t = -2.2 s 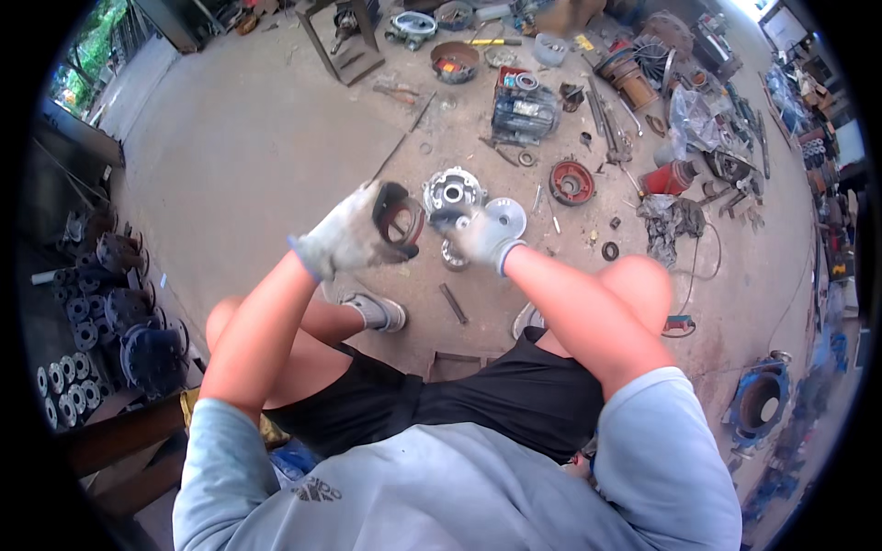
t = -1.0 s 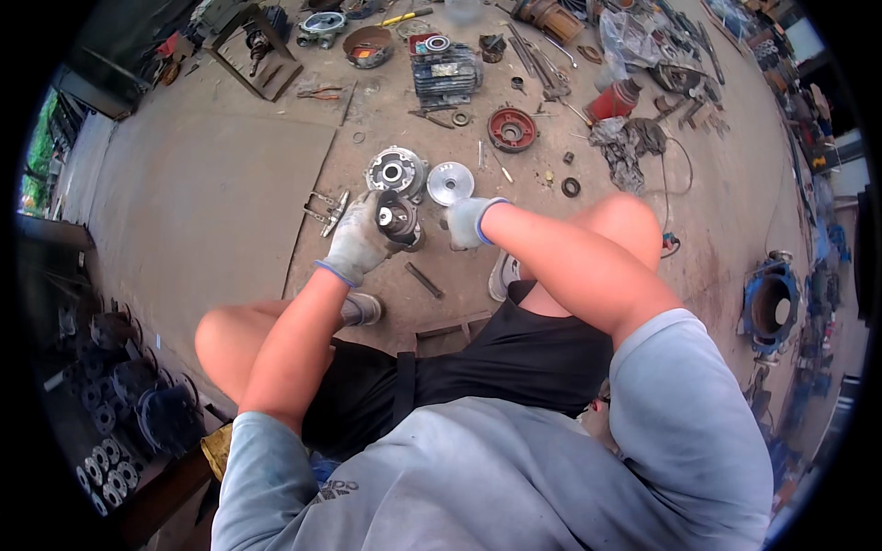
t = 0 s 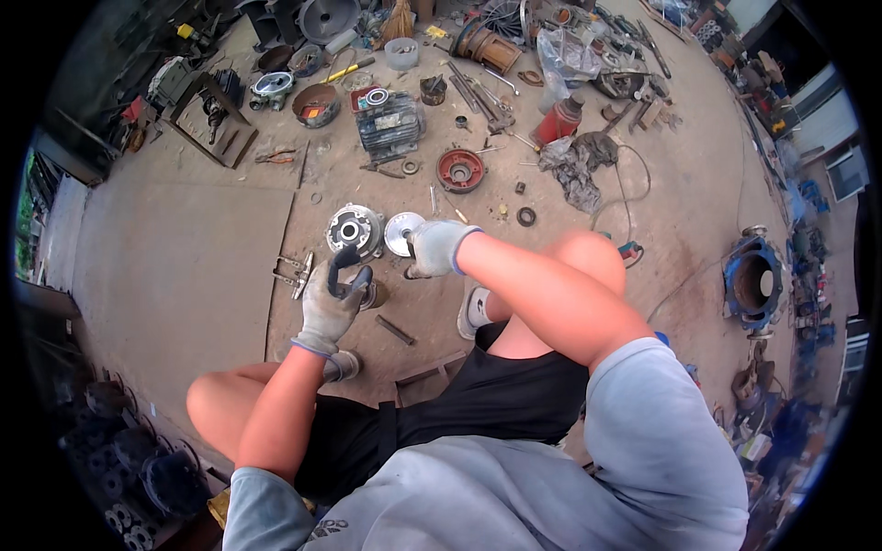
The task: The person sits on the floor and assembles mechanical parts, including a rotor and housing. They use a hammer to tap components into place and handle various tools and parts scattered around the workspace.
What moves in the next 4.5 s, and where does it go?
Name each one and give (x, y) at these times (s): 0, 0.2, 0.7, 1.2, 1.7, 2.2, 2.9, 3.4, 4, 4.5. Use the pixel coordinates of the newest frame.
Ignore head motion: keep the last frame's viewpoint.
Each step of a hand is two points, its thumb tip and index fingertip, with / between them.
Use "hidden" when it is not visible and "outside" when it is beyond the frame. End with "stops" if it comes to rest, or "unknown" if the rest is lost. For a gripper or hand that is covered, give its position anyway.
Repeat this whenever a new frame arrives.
motor rotor with steel shaft: (367, 291) (365, 290) (362, 266) (363, 218) (360, 203) (359, 208) (362, 211) (362, 216) stops
left hand: (367, 283)/(350, 250) (363, 281)/(347, 249) (365, 257)/(357, 243) (354, 236)/(362, 242) (347, 213)/(357, 218) (354, 221)/(360, 224) (355, 228)/(362, 228) (360, 235)/(366, 236) (357, 237)/(364, 239) (353, 242)/(359, 244)
right hand: (410, 273)/(420, 256) (405, 176)/(440, 174) (484, 47)/(490, 64) (461, 111)/(462, 109) (440, 92)/(445, 83) (451, 89)/(451, 87) (444, 85)/(448, 84) (460, 76)/(467, 79) (463, 75)/(471, 79) (449, 87)/(450, 83)

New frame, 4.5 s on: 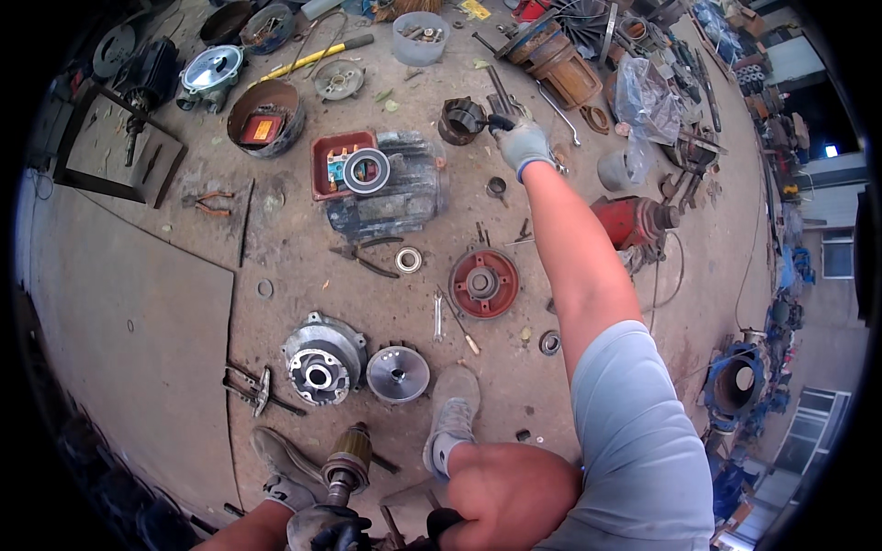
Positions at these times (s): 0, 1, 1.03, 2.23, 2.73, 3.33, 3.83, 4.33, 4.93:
motor rotor with steel shaft: (347, 463) (349, 519) (352, 518) (327, 499) (345, 515) (350, 523) (340, 513) (322, 505) (326, 507)
thin flat metal scraper: (488, 121) hidden hidden (356, 530) (370, 532) (373, 531) (368, 525) (401, 545) (564, 193)
left hand: (352, 527)/(361, 528) (319, 513)/(303, 493) (313, 512)/(300, 487) (247, 491)/(256, 467) (309, 517)/(300, 494) (330, 525)/(323, 511) (319, 515)/(306, 509) (286, 510)/(281, 495) (325, 522)/(308, 506)
right hand: (493, 129)/(494, 118) (789, 377)/(775, 407) (795, 412)/(778, 437) (368, 495)/(358, 484) (388, 491)/(378, 480) (392, 491)/(382, 480) (384, 488)/(375, 478) (426, 487)/(414, 475) (585, 166)/(563, 159)

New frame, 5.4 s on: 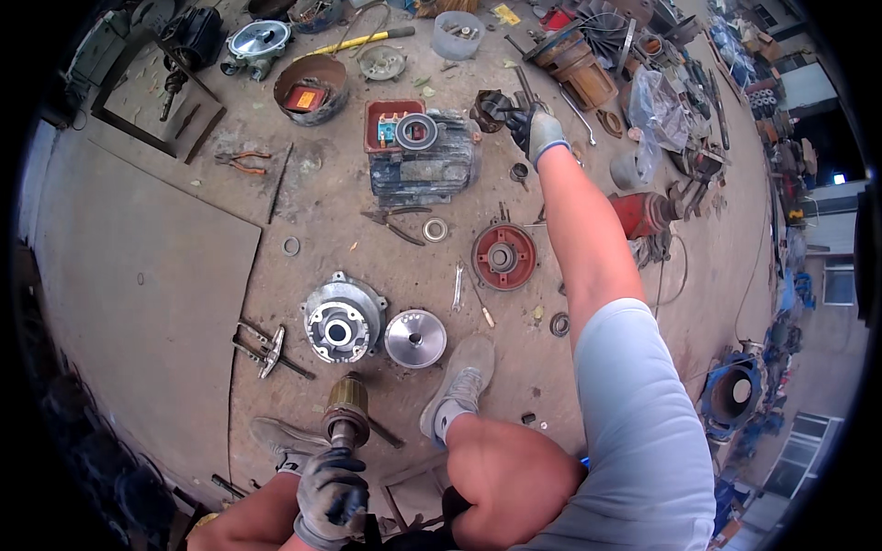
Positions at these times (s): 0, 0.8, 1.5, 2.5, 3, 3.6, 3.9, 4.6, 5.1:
motor rotor with steel shaft: (346, 413) (346, 414) (348, 439) (342, 448) (337, 444) (334, 442) (338, 462) (335, 453) (329, 460)
large ball bearing with black seal: (416, 131) (416, 131) (416, 131) (456, 258) hidden hidden outside (309, 441) (304, 449)
silver fan disc: (415, 339) (411, 338) (420, 283) stops
left hand: (368, 496)/(362, 492) (344, 485)/(346, 488) (361, 506)/(358, 505) (346, 481)/(337, 471) (342, 439)/(336, 423) (342, 437)/(332, 416) (309, 450)/(312, 412) (300, 430)/(279, 414) (305, 438)/(289, 415)
right hand: (536, 105)/(520, 109) (419, 367)/(410, 309) (411, 306)/(404, 251) (487, 260)/(457, 238) unknown

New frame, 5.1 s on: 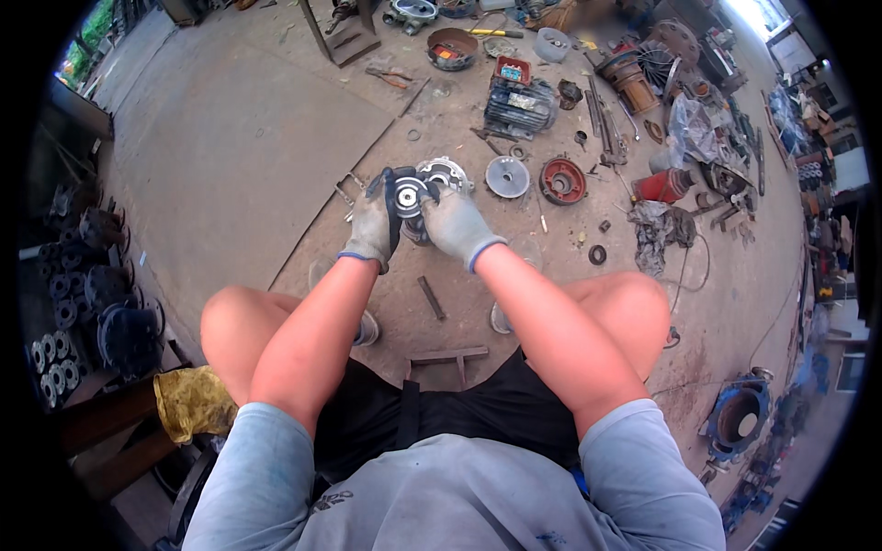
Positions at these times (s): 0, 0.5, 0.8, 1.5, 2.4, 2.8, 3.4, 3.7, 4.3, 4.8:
motor rotor with steel shaft: (415, 226) (408, 212) (415, 217) (430, 217) (426, 233) (423, 265) (417, 282) (456, 258) (451, 246) (418, 278)
large ball bearing with black seal: (408, 197) (397, 207) (402, 211) (411, 212) (402, 213) (409, 246) hidden hidden hidden hidden
short dark steel punch bar: (431, 298) (431, 298) (431, 298) (427, 301) (517, 260) (616, 210) (543, 232) (484, 246) (440, 236) (412, 231)
left hand: (406, 202)/(409, 173) (379, 175)/(401, 178) (387, 166)/(406, 180) (404, 173)/(407, 170) (391, 156)/(393, 189) (416, 178)/(413, 215) (439, 244)/(436, 234) (470, 259)/(451, 219) (457, 248)/(458, 230) (432, 250)/(430, 227)
right hand: (424, 195)/(431, 195) (417, 220)/(423, 210) (432, 246)/(431, 244) (427, 320)/(434, 311) (539, 167)/(536, 156) (598, 206)/(615, 190) (540, 207)/(559, 190) (499, 239)/(504, 217) (459, 235)/(473, 221) (418, 232)/(442, 222)

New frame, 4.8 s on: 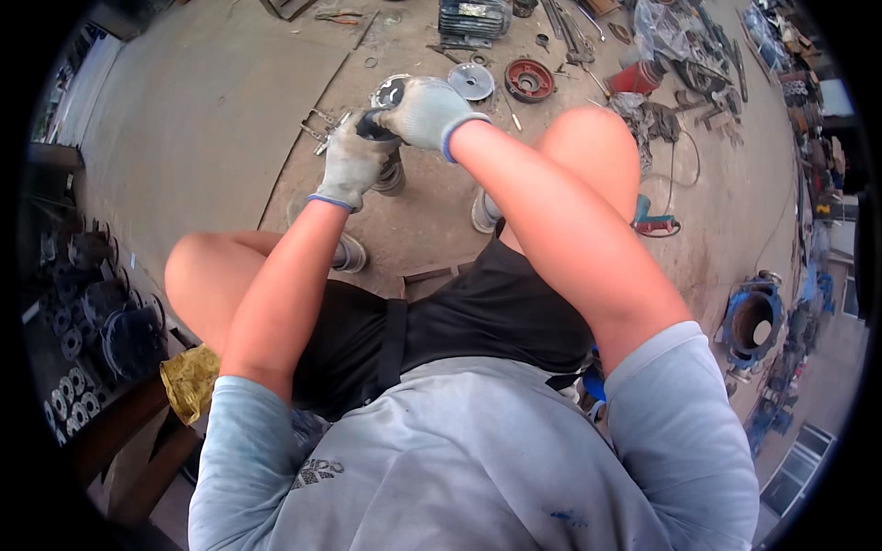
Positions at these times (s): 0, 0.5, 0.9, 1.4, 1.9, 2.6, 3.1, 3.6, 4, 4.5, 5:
motor rotor with steel shaft: (387, 172) (388, 170) (385, 168) (385, 162) (396, 122) (404, 108) (421, 110) (418, 109) (425, 96) (420, 101) (404, 100)
large ball bearing with black seal: hidden (382, 166) (380, 160) (381, 141) (382, 123) (383, 104) (395, 98) (398, 101) (407, 90) (403, 97) hidden
short dark steel punch bar: (372, 121) (374, 120) (365, 109) (365, 138) (353, 111) (344, 98) (364, 78) (366, 79) (375, 73) (365, 90) (365, 113)
ball-peen hammer with wooden handle: (572, 37) (572, 37) (572, 37) (572, 37) (572, 37) (572, 37) (572, 37) (572, 37) (572, 37) (572, 37) (573, 55)
small curled piece of sandpaper: hidden hidden hidden hidden hidden (554, 228) (554, 228) (551, 229) (601, 168) (581, 123) (581, 123)
left hand: (397, 140)/(392, 119) (392, 139)/(387, 120) (380, 143)/(374, 124) (383, 144)/(379, 130) (373, 122)/(370, 113) (367, 103)/(366, 96) (380, 82)/(379, 93) (384, 91)/(381, 91) (398, 87)/(397, 84) (389, 100)/(390, 89) (392, 112)/(395, 106)
right hand: (378, 120)/(402, 111) (373, 121)/(396, 103) (362, 110)/(388, 106) outside (583, 68)/(586, 68) (588, 81)/(585, 85) (590, 236)/(600, 243) (541, 236)/(556, 252) (589, 175)/(599, 177) (573, 77)/(584, 76) (577, 61)/(587, 70)

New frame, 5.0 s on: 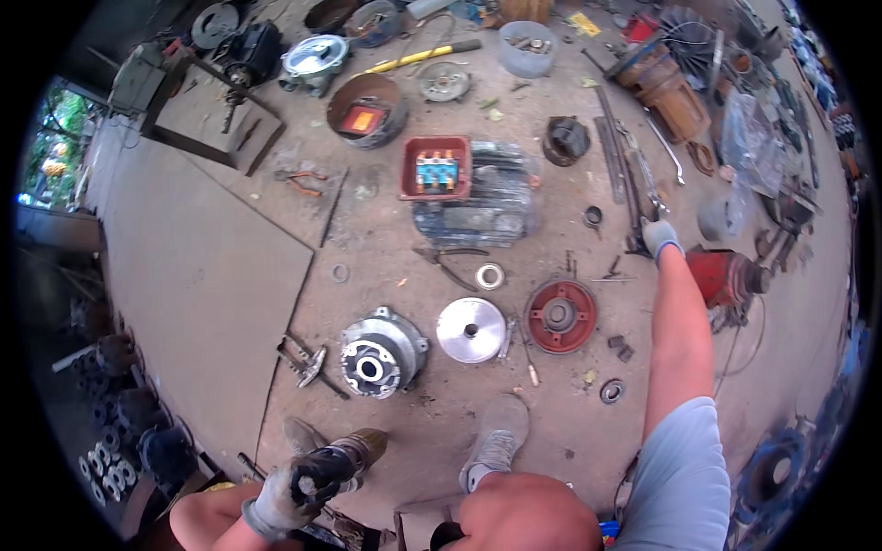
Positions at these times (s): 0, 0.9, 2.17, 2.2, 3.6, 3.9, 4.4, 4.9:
motor rotor with steel shaft: (353, 452) (347, 466) (341, 501) (341, 504) (342, 529) (337, 534) (327, 531) (327, 531)
short dark steel punch bar: (309, 482) (295, 479) (312, 486) (312, 489) (322, 519) (318, 525) (262, 515) (301, 504)
ball-peen hammer with wooden handle: (634, 218) (686, 291) hidden hidden outside outside outside outside
left hand: (335, 492)/(338, 476) (329, 496)/(326, 479) (320, 493)/(321, 488) (321, 496)/(322, 491) (340, 530)/(328, 518) (328, 532)/(322, 525) (285, 528)/(274, 520) (311, 513)/(303, 505)
right hand: (639, 217)/(650, 225) (678, 274)/(679, 273) unknown

